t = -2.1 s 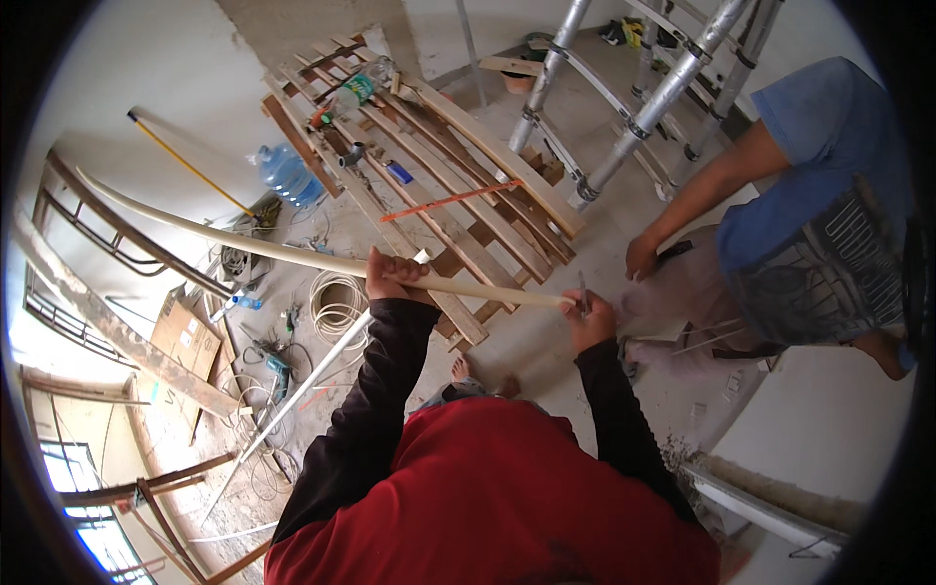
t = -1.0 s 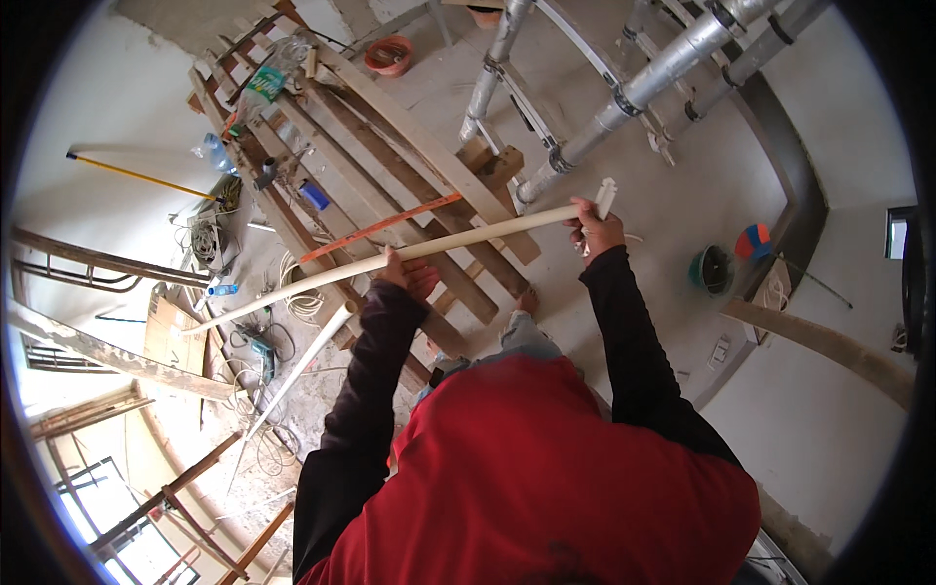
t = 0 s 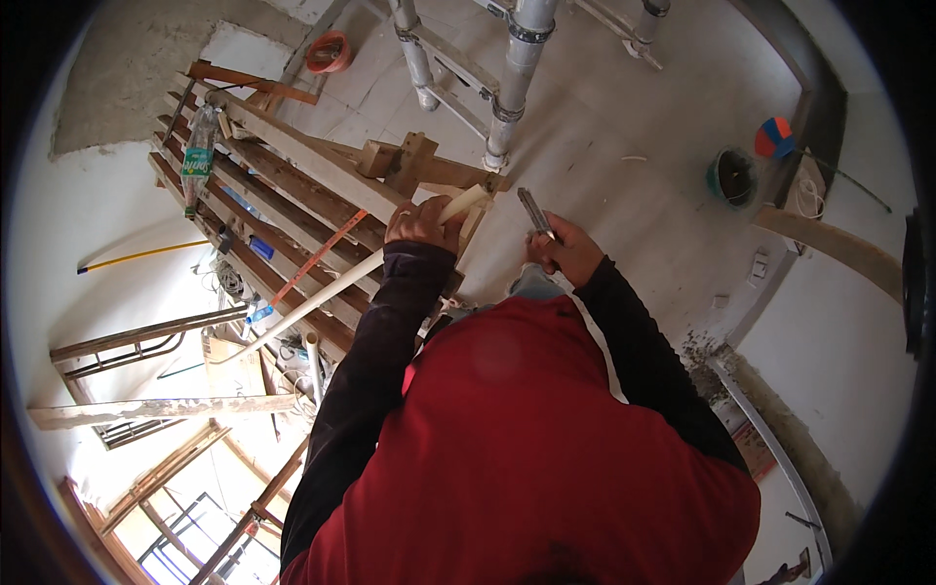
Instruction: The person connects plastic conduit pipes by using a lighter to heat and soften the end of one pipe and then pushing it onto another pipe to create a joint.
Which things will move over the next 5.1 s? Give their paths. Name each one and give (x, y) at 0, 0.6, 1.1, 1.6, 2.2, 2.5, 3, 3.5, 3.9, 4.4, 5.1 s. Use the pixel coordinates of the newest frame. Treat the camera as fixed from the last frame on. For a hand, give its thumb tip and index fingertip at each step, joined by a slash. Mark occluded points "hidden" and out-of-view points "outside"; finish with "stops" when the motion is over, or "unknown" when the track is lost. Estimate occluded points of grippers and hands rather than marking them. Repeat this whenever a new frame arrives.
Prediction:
metal utility knife: (537, 216) (537, 213) (544, 234) (532, 246) (533, 215) (517, 218) (528, 218) (519, 221) (519, 218) (524, 215) (510, 215)
right hand: (540, 240)/(527, 225) (546, 239)/(552, 230) (560, 243)/(558, 250) (550, 264)/(545, 251) (544, 244)/(535, 234) (533, 244)/(526, 238) (535, 240)/(533, 237) (532, 242)/(524, 250) (527, 245)/(524, 247) (528, 240)/(531, 239) (513, 235)/(524, 228)

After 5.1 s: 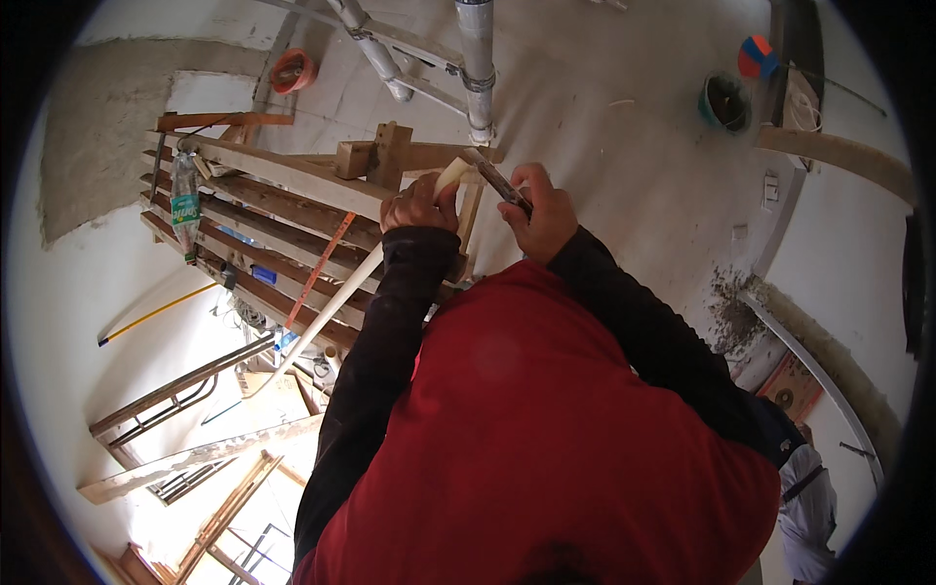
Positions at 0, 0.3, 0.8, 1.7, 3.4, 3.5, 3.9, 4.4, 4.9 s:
long cream plastic conduit pipe: (351, 285) (349, 287) (352, 282) (358, 271) (361, 261) stops
metal utility knife: (499, 183) (497, 184) (499, 189) (473, 186) stops
right hand: (507, 202)/(516, 193) (501, 214)/(511, 204) (501, 201)/(500, 190) (479, 200)/(486, 205) (480, 198)/(488, 219) stops

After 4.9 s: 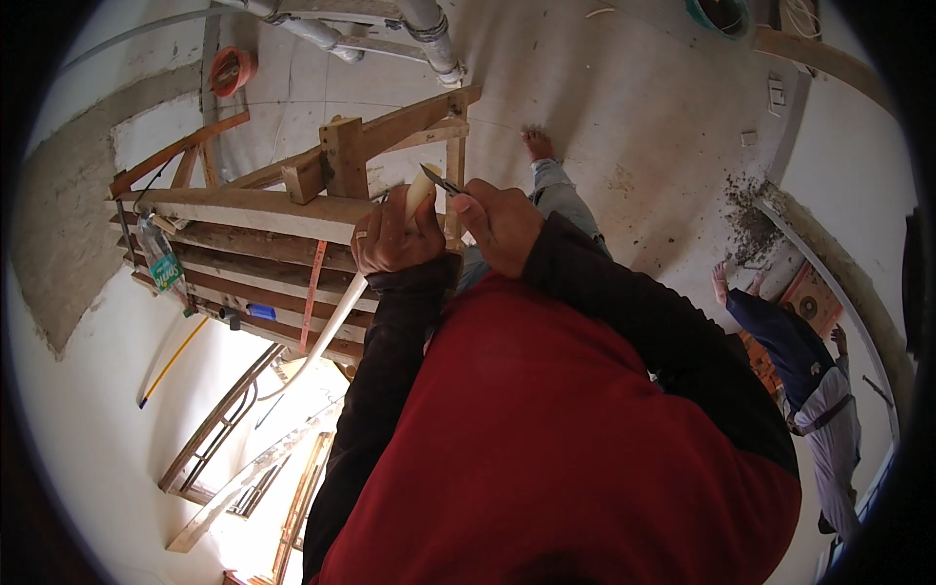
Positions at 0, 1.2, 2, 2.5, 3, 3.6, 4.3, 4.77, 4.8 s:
metal utility knife: (448, 186) (443, 185) (449, 182) (451, 178) (460, 163) (454, 185) stops
left hand: (430, 189)/(406, 185) (428, 190)/(401, 188) (426, 190)/(402, 193) (427, 191)/(405, 194) (425, 191)/(407, 203) (424, 187)/(405, 210) stops
right hand: (458, 200)/(471, 212) (455, 193)/(473, 212) (461, 190)/(476, 206) (463, 189)/(475, 201) (476, 177)/(477, 184) (465, 195)/(465, 203) (466, 195)/(470, 207) (470, 193)/(476, 204) (470, 192)/(477, 204)

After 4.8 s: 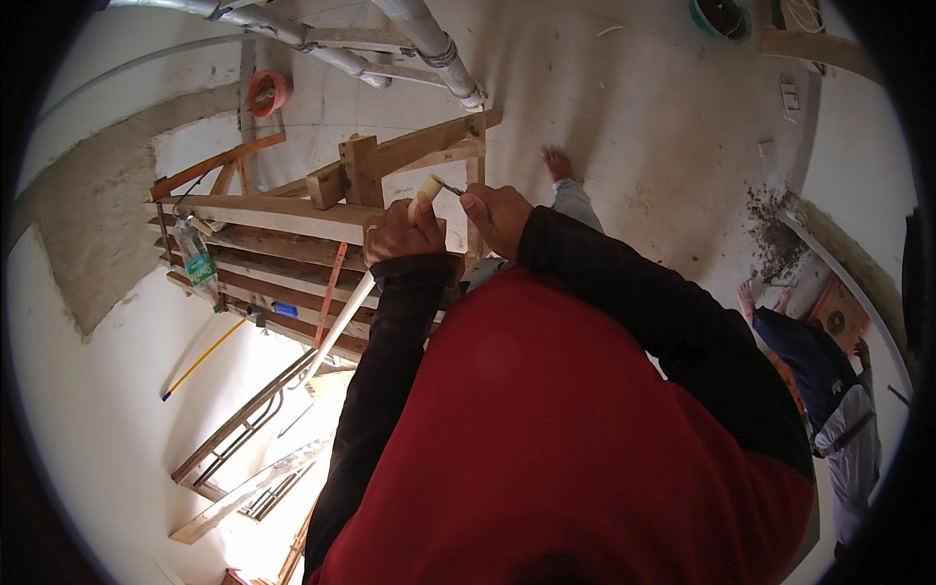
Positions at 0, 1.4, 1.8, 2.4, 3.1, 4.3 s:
left hand: (426, 197)/(412, 217) (427, 196)/(404, 210) (422, 194)/(407, 212) (432, 196)/(411, 210) (418, 188)/(410, 207) (426, 198)/(397, 200)
right hand: (465, 197)/(477, 211) (462, 192)/(469, 207) (453, 202)/(461, 213) (449, 206)/(454, 213) (475, 199)/(481, 209) (446, 208)/(454, 213)

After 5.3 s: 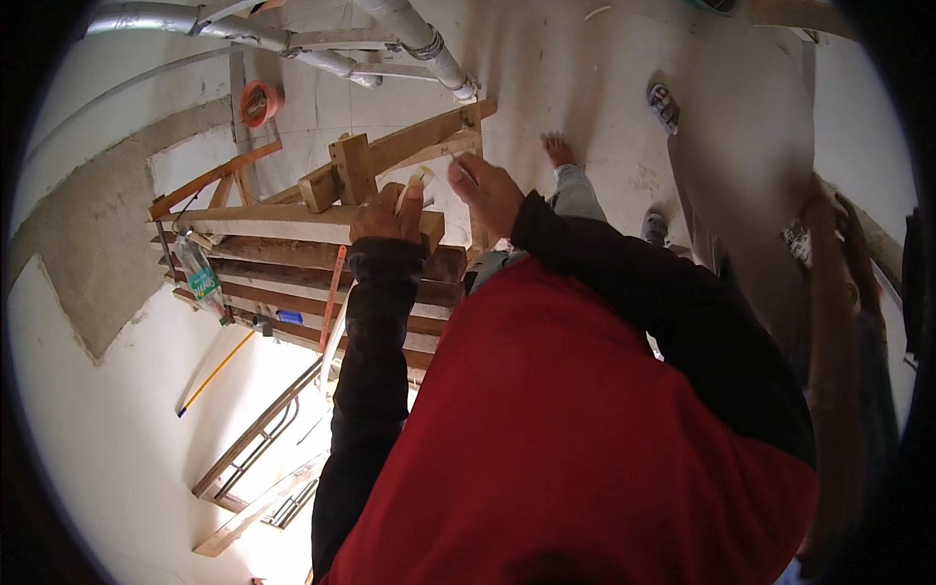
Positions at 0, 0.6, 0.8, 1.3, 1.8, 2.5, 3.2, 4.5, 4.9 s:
long cream plastic conduit pipe: (345, 309) (353, 308) (352, 312) (331, 346) (328, 365) (325, 363) (326, 359) (316, 367) (316, 367)
metal utility knife: (465, 173) (432, 132) (446, 134) (491, 91) (545, 76) (544, 110) (500, 116) (457, 142) (423, 148)
left hand: (419, 192)/(407, 197) (435, 189)/(412, 192) (441, 192)/(416, 190) (454, 181)/(432, 159) (479, 156)/(460, 138) (474, 161)/(456, 146) (467, 167)/(445, 152) (401, 153)/(414, 157) (410, 160)/(413, 167)
right hand: (447, 178)/(450, 179) (422, 162)/(437, 168) (431, 153)/(447, 165) (486, 114)/(486, 113) (560, 97)/(565, 87) (556, 115)/(564, 107) (533, 117)/(539, 114) (496, 144)/(500, 135) (449, 156)/(459, 144)

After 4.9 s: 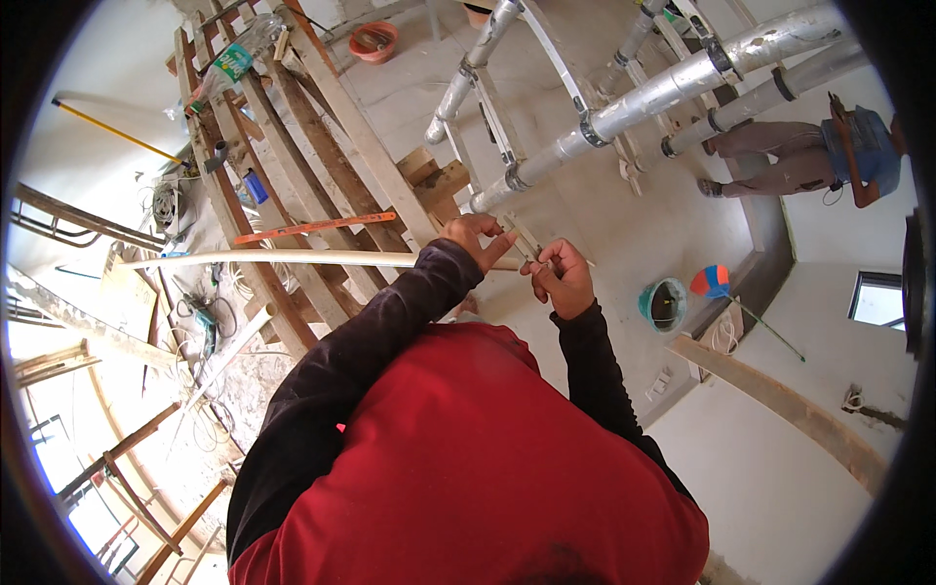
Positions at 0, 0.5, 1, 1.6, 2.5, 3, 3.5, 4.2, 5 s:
long cream plastic conduit pipe: (314, 256) (314, 256) (314, 256) (314, 256) (314, 256) (314, 256) (314, 256) (255, 272) (235, 271)
metal utility knife: (525, 243) (519, 229) (518, 237) (507, 241) (493, 231) (496, 232) (502, 223) (384, 169) (350, 180)
left hand: (514, 239)/(494, 239) (504, 226)/(486, 228) (484, 213)/(479, 219) (483, 215)/(466, 233) (474, 205)/(458, 222) (478, 205)/(460, 225) (479, 200)/(467, 218) (515, 272)/(509, 257) (525, 266)/(518, 246)
right hand: (535, 263)/(543, 263) (532, 251)/(536, 249) (532, 260)/(536, 256) (521, 255)/(534, 254) (515, 254)/(516, 252) (514, 250)/(518, 251) (523, 240)/(527, 239) (409, 170)/(409, 162) (377, 172)/(367, 166)

